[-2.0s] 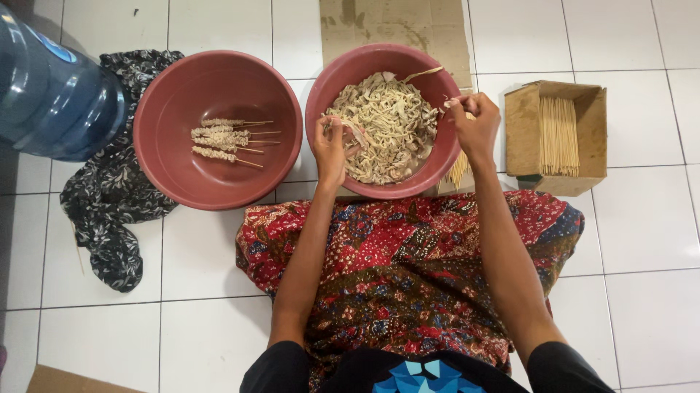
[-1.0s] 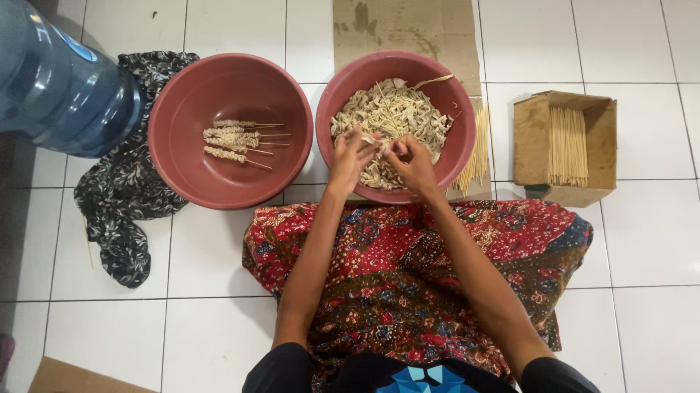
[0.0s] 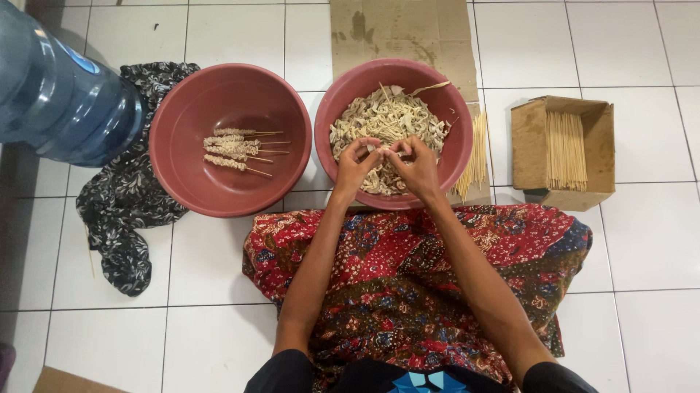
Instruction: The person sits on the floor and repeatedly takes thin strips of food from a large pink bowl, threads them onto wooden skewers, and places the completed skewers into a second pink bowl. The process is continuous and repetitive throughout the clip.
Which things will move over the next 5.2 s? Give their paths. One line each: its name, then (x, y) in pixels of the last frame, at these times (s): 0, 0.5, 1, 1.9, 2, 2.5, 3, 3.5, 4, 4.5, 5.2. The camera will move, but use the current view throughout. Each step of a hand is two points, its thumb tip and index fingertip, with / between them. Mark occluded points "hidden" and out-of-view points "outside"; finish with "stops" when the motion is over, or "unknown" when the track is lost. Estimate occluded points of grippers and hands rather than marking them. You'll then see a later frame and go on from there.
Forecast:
thin wooden skewer: (400, 155) (401, 154) (449, 110) (397, 156) (397, 157) (404, 162) (406, 163) (414, 169) (400, 176) (392, 165) (392, 158)
left hand: (380, 150)/(379, 142) (385, 153)/(383, 143) (377, 149)/(380, 139) (361, 134)/(359, 121) (358, 131)/(358, 121) (349, 129)/(349, 121) (348, 127)/(342, 114) (345, 128)/(339, 113) (364, 135)/(365, 129) (367, 137)/(369, 129) (383, 144)/(384, 138)
right hand: (391, 152)/(405, 158) (392, 154)/(405, 158) (435, 126)/(439, 135) (383, 160)/(402, 166) (386, 161)/(403, 169) (396, 163)/(400, 169) (395, 167)/(400, 168) (406, 170)/(406, 171) (416, 177)/(404, 181) (404, 185)/(393, 185) (395, 162)/(387, 155)

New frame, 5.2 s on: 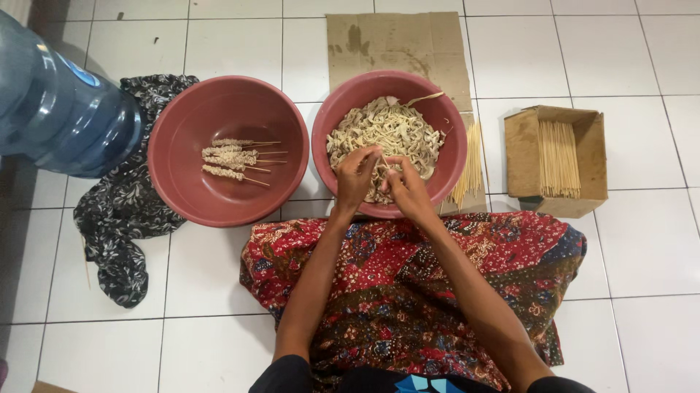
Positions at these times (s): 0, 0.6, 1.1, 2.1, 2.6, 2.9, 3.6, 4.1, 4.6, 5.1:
right hand: (390, 172)/(383, 165) (394, 178)/(390, 169) (392, 171)/(387, 164) (398, 170)/(393, 162) (396, 177)/(392, 170) (398, 171)/(393, 164) (397, 175)/(393, 168) (401, 181)/(396, 173) stops

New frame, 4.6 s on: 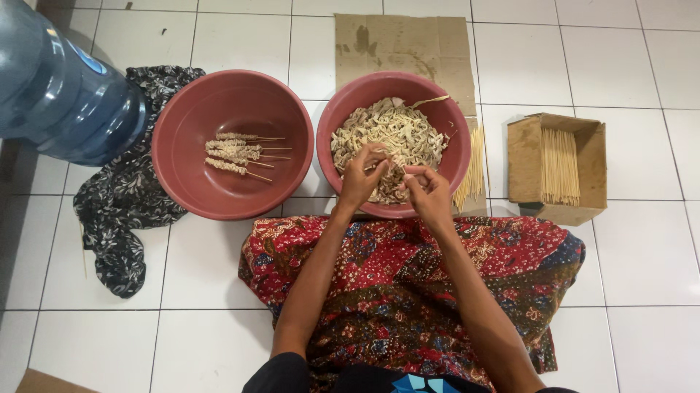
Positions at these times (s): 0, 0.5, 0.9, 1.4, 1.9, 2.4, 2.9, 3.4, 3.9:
left hand: (385, 160)/(384, 146) (385, 160)/(386, 150) (384, 157)/(387, 149) (386, 162)/(387, 151) (381, 157)/(385, 148) (387, 156)/(391, 154) (387, 160)/(391, 152) (382, 156)/(386, 147) (389, 162)/(392, 158)

